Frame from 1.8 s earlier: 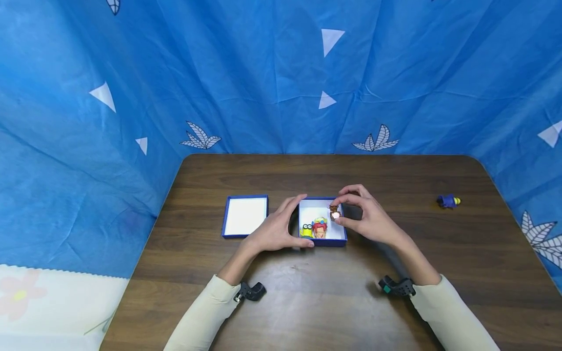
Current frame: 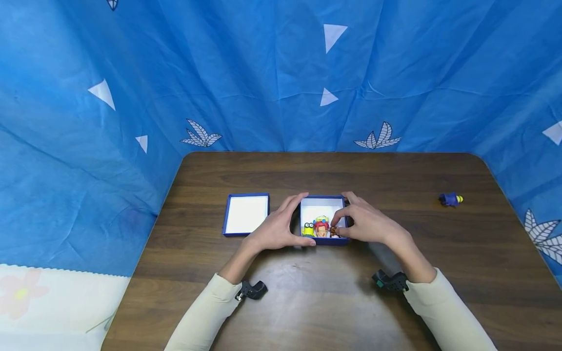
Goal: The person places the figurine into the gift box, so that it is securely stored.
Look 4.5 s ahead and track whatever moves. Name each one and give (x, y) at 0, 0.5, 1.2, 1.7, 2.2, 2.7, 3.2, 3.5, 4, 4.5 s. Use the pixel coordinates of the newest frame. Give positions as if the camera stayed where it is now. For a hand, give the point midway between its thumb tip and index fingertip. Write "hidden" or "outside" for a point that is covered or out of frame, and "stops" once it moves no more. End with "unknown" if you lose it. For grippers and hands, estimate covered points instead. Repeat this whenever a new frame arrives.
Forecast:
yellow and purple minion figurine: (450, 200) (450, 200) (450, 200) (450, 200) (453, 200) (453, 201) (458, 195) (458, 193) (461, 193) (465, 190)
right hand: (335, 232) (352, 212) (436, 198) (463, 194) (457, 202) (458, 202) (461, 197) (463, 193) (462, 191) (467, 187)

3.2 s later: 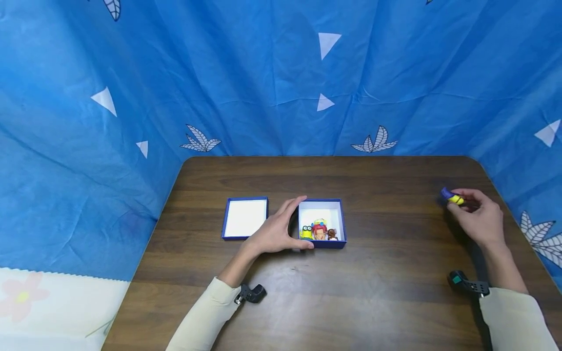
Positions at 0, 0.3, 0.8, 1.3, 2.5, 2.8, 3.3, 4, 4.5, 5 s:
yellow and purple minion figurine: (452, 197) (453, 195) (455, 195) (458, 191) (441, 185) (439, 184) (438, 184) (410, 190) (390, 198) (374, 199)
right hand: (457, 199) (458, 195) (458, 193) (462, 189) (443, 184) (443, 185) (441, 184) (416, 192) (395, 201) (377, 201)

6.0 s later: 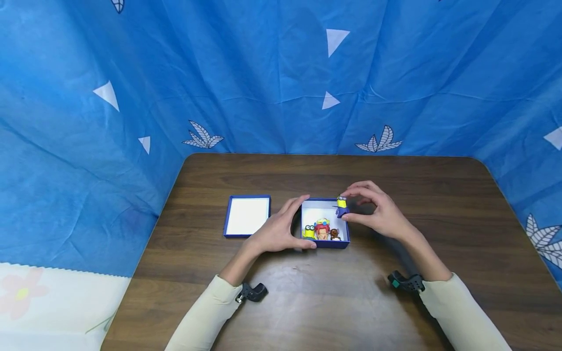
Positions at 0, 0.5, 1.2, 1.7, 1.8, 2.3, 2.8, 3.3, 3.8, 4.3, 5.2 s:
yellow and purple minion figurine: (342, 207) (336, 211) (335, 216) stops
left hand: (313, 221) (313, 220) (312, 220) (313, 220) (312, 220) (312, 219) (276, 211) (230, 216) (230, 219) (226, 217) (227, 214)
right hand: (345, 207) (337, 212) (333, 216) (335, 215) (334, 215) (334, 211) (283, 209) (264, 217) unknown

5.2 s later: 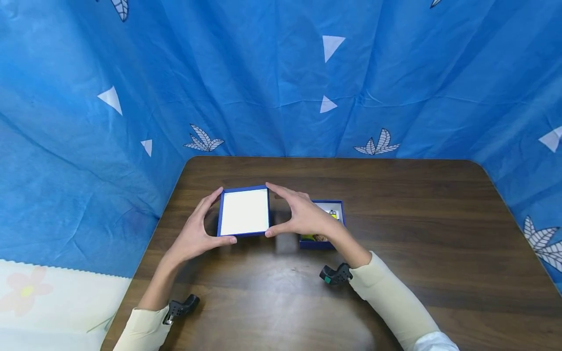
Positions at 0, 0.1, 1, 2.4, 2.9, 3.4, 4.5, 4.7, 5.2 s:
blue gift box lid with white lining: (244, 212) (247, 213) (292, 214) (326, 219) (331, 222) (329, 224) (329, 210) stops
left hand: (226, 215) (229, 216) (277, 215) (300, 219) (303, 218) (298, 216) (299, 214) (300, 215) (302, 218)
right hand: (264, 209) (268, 210) (317, 214) (352, 227) (356, 221) (353, 226) (360, 214) (358, 214) (349, 221)

